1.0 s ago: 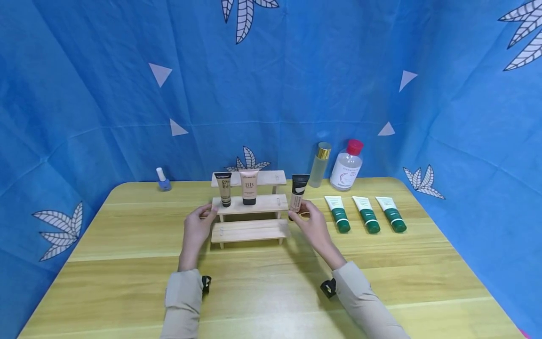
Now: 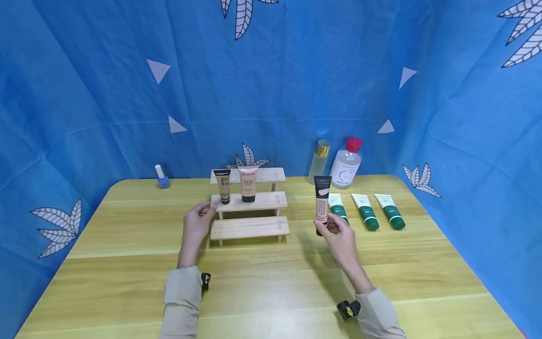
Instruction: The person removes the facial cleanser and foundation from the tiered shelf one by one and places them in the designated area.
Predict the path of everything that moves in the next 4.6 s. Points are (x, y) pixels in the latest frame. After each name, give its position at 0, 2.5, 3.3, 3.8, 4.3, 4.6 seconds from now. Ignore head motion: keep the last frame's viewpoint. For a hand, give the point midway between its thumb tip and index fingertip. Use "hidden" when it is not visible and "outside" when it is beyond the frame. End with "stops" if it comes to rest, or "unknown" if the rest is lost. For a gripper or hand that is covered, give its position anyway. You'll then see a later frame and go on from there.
slim black and beige concealer tube: (322, 203) hidden hidden (416, 260) stops

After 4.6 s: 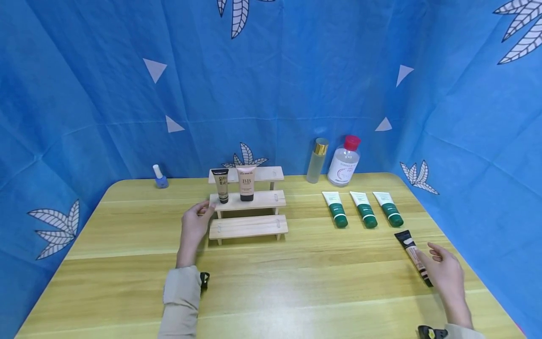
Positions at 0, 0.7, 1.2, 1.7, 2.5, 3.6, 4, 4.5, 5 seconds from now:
right hand: (423, 245) (387, 232) (361, 223) (339, 217) (295, 212) (259, 194) (250, 190) (248, 190) (255, 194)

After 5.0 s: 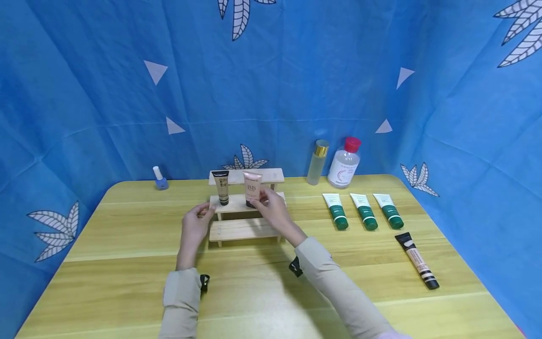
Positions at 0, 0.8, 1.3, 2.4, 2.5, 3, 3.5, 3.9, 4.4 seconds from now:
pink BB cream tube with black cap: (252, 189) (271, 200) (283, 206) (342, 212) (347, 212) (375, 225) (390, 241) (390, 255) (389, 261)
right hand: (255, 196) (273, 207) (283, 215) (342, 220) (347, 221) (376, 232) (393, 248) (393, 262) (393, 269)

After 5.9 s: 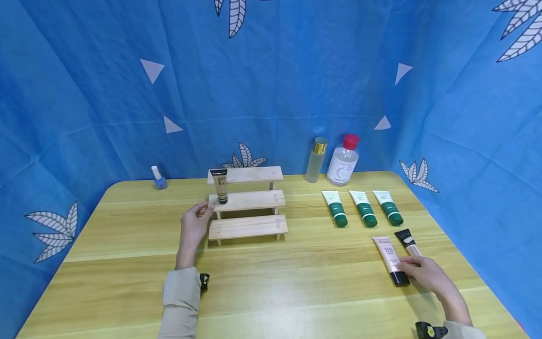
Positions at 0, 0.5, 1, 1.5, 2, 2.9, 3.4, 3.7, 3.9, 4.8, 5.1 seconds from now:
right hand: (398, 259) (393, 240) (359, 224) (333, 216) (310, 213) (266, 210) (242, 205) (232, 200) (229, 197) (223, 197) (230, 199)

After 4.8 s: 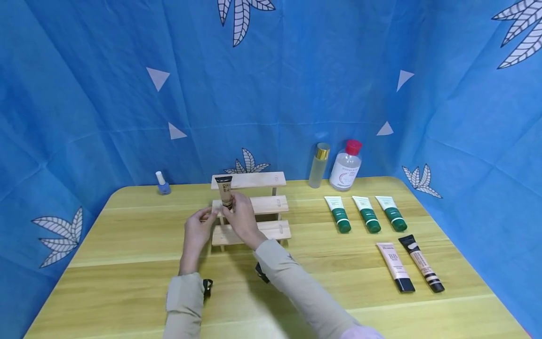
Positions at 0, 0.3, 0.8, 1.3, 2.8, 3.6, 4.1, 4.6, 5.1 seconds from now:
small tan foundation tube with black ends: (225, 193) (232, 197) (246, 202) (261, 214) (338, 236) (357, 265) (357, 266) (359, 268) hidden
right hand: (227, 202) (233, 204) (247, 214) (262, 227) (338, 249) (359, 278) (360, 282) (362, 281) unknown

